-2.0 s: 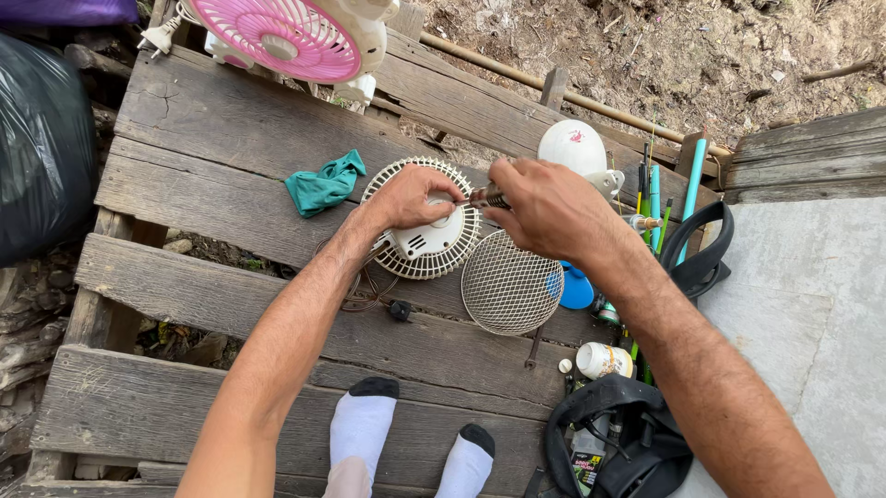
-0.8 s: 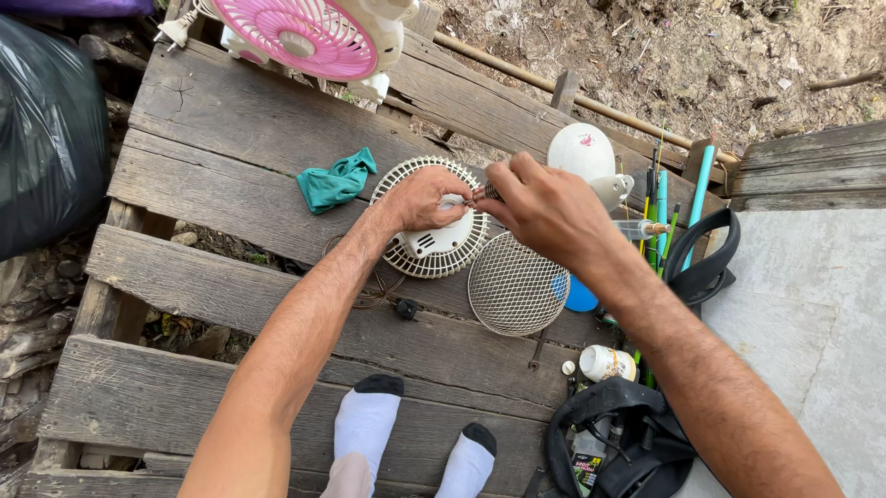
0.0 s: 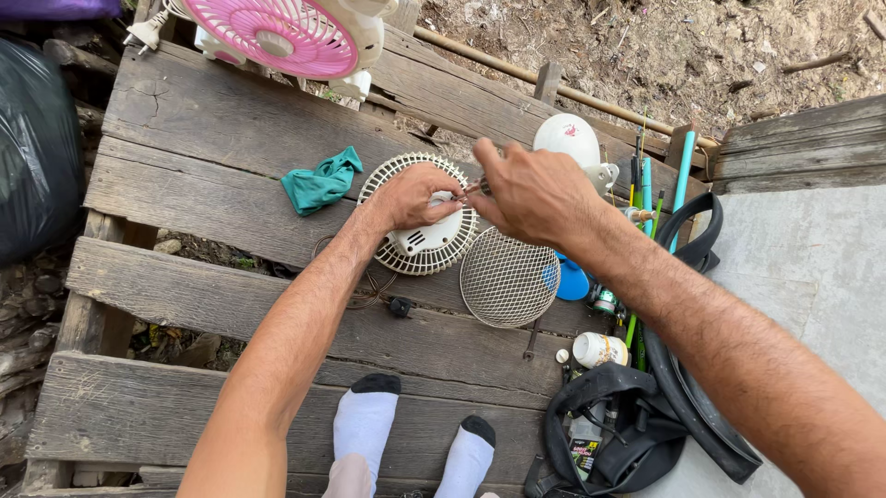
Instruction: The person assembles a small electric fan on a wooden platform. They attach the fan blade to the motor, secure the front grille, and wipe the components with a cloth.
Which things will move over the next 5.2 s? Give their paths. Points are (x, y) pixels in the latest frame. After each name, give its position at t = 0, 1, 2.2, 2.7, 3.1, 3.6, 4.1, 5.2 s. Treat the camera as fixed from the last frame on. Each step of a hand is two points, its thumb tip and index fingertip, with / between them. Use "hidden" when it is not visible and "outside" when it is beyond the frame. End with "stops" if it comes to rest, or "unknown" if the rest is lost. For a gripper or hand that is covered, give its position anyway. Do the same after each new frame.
right hand: (478, 201)/(502, 174) (478, 206)/(473, 185) (480, 197)/(472, 178) (462, 191)/(496, 172) (477, 191)/(478, 177) (468, 202)/(444, 178) (473, 177)/(506, 171) (485, 191)/(478, 177)

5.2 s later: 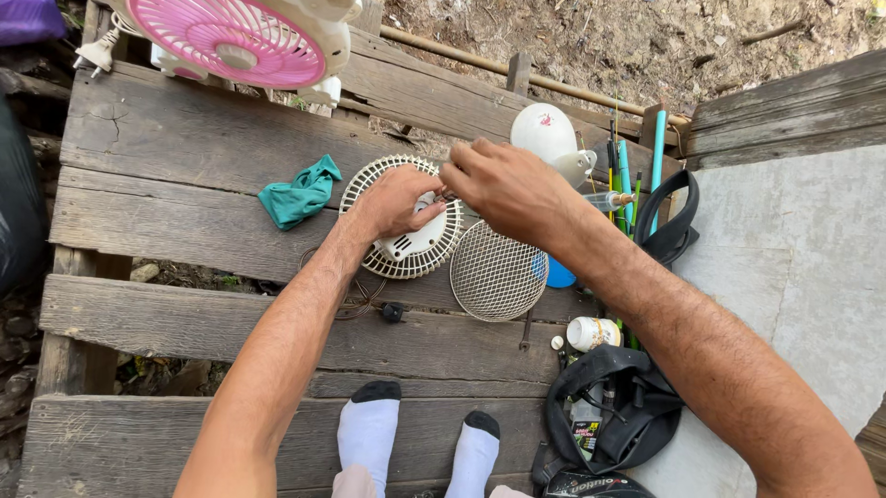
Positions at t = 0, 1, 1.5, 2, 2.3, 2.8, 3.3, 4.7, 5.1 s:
white fan motor with rear grille: (401, 220) (406, 214) (402, 220) (408, 220) (419, 222) stops
red and white handled screwdriver: hidden (451, 185) (485, 182) (524, 179) (543, 206) (584, 196) (606, 214) (551, 305) (544, 308)
left hand: (444, 210)/(439, 199) (447, 205)/(442, 196) (438, 212)/(435, 199) (443, 221)/(422, 187) (455, 222)/(454, 195) (487, 204)/(481, 195) (509, 214)/(502, 206) (508, 257)/(520, 226) (435, 265)/(452, 189)
right hand: (465, 186)/(456, 172) (479, 178)/(463, 154) (440, 181)/(481, 179) (520, 182)/(553, 176) (550, 218)/(565, 200) (610, 206)/(613, 189) (639, 222)/(635, 209) (559, 279)/(558, 287) (548, 274)/(553, 279)

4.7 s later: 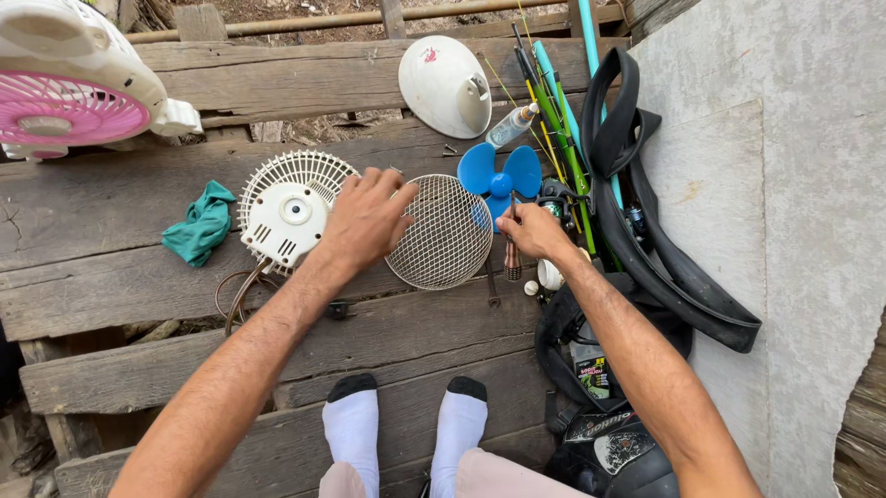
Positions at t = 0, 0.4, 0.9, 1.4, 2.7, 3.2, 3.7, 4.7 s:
white fan motor with rear grille: (296, 213) (296, 213) (300, 204) (326, 163) (343, 65) (330, 39) (312, 17) outside
red and white handled screwdriver: (512, 249) (514, 254) (503, 254) (505, 248) (506, 282) stops
small clear spray bottle: (511, 126) (511, 126) (511, 126) (511, 126) (516, 117) (539, 10) (542, 13) (581, 37)
left hand: (413, 221)/(412, 185) (341, 254)/(322, 174) (313, 243)/(302, 171) (336, 208)/(323, 123) (343, 115)/(365, 27) (333, 78)/outside (308, 75)/outside outside
right hand: (500, 221)/(505, 229) (496, 218)/(507, 221) (492, 219)/(502, 219) (498, 195)/(512, 190) (514, 124)/(526, 102) outside outside outside

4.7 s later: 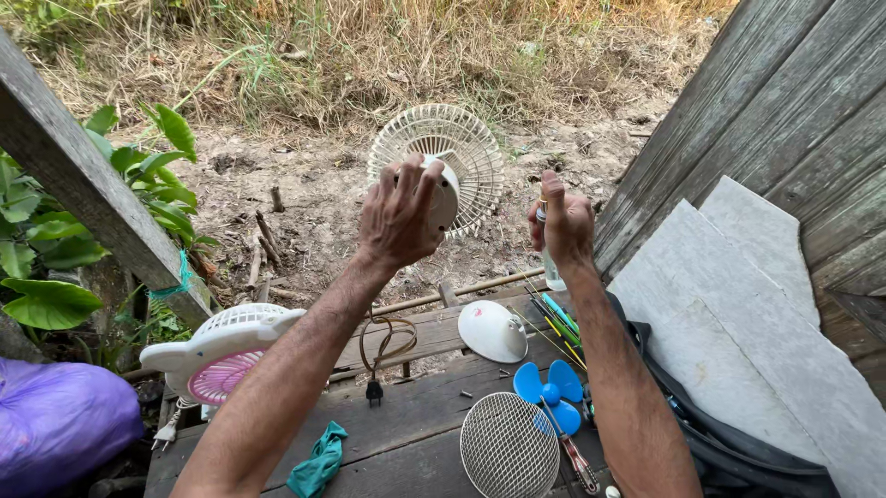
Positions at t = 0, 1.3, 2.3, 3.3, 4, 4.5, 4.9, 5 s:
white fan motor with rear grille: (435, 176) (437, 153) (481, 226) (392, 250) (392, 256) (375, 262) (362, 273) (365, 272)
small clear spray bottle: (551, 256) (483, 252) (529, 248) (462, 282) (447, 298) stops
left hand: (436, 221)/(434, 167) (450, 177)/(379, 137) (472, 270)/(513, 256) (382, 293)/(423, 256) (379, 294)/(420, 261) (365, 295)/(406, 271) (372, 305)/(397, 291) (375, 303)/(398, 294)
right hand: (550, 171)/(532, 217) (480, 225)/(478, 258) (508, 192)/(510, 235) (452, 282)/(458, 269) (443, 309)/(449, 291) (433, 370)/(443, 365) (354, 421)/(331, 401) (350, 433)/(318, 413)

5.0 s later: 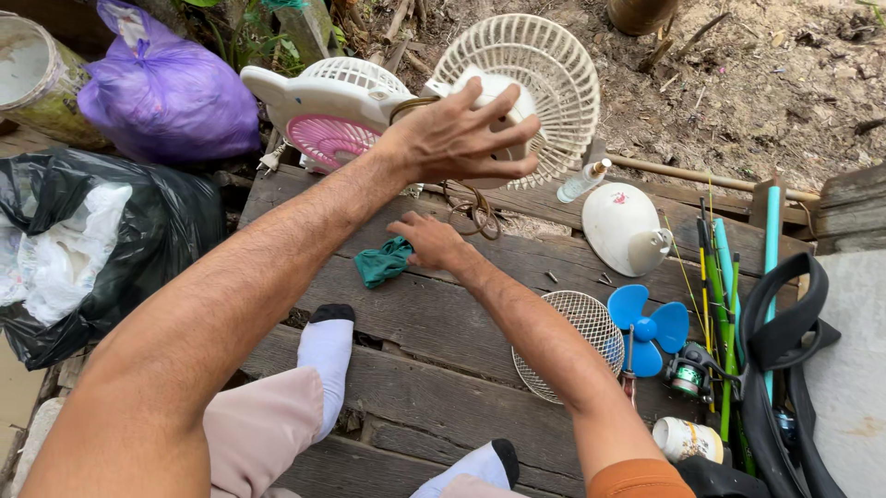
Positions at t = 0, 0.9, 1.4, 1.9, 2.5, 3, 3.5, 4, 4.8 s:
white fan motor with rear grille: (508, 104) (526, 104) (565, 155) (563, 186) (578, 202) (573, 223) (592, 219) (620, 134) (662, 18)
teal cloth: (383, 260) (556, 215) (613, 94) (614, 110) (641, 149) (634, 175) (645, 151) (728, 45) outside
left hand: (500, 150)/(535, 155) (499, 151)/(544, 159) (524, 201)/(571, 224) (512, 218)/(554, 251) (514, 230)/(552, 273) (501, 243)/(545, 299) (516, 242)/(563, 291) (556, 172)/(621, 227) (566, 123)/(670, 110)
right hand: (411, 263)/(390, 229) (577, 196)/(574, 188) (614, 87)/(629, 70) (631, 80)/(624, 95) (656, 165)/(649, 142) (652, 192)/(648, 160) (685, 148)/(686, 117) (705, 95)/(714, 40) outside

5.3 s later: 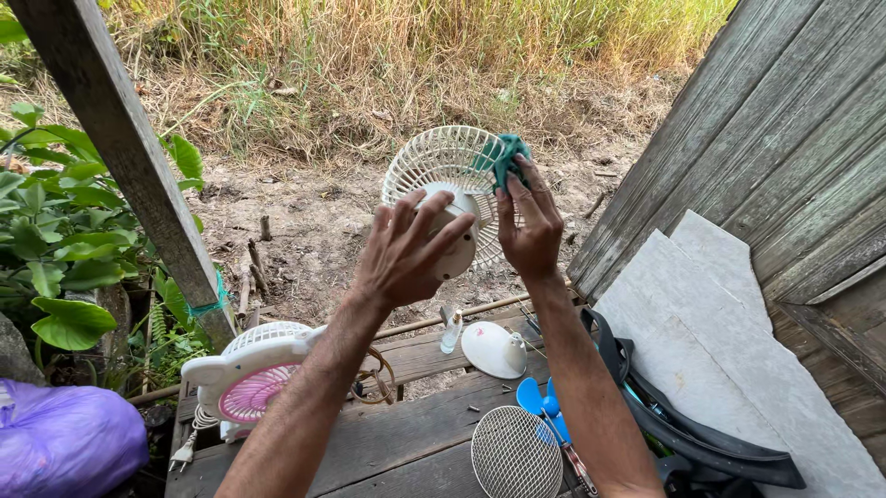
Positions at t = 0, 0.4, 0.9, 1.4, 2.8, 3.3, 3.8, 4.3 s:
white fan motor with rear grille: (446, 205) (442, 187) (443, 180) (411, 168) (392, 168) (392, 160) (383, 169) (380, 163)
teal cloth: (505, 158) (506, 152) (508, 176) (491, 196) (457, 172) (437, 187) (422, 204) (430, 207)
left hand: (440, 270)/(467, 219) (454, 245)/(440, 181) (455, 218)/(382, 170) (413, 192)/(346, 187) (377, 186)/(349, 212) (384, 185)/(349, 202) (365, 190)/(345, 208) (339, 187)/(379, 172)
right hand: (499, 191)/(505, 172) (498, 186)/(509, 178) (494, 185)/(510, 175) (481, 194)/(491, 193) (443, 193)/(449, 182) (429, 202)/(443, 185) (418, 216)/(425, 193) (442, 206)/(436, 195)

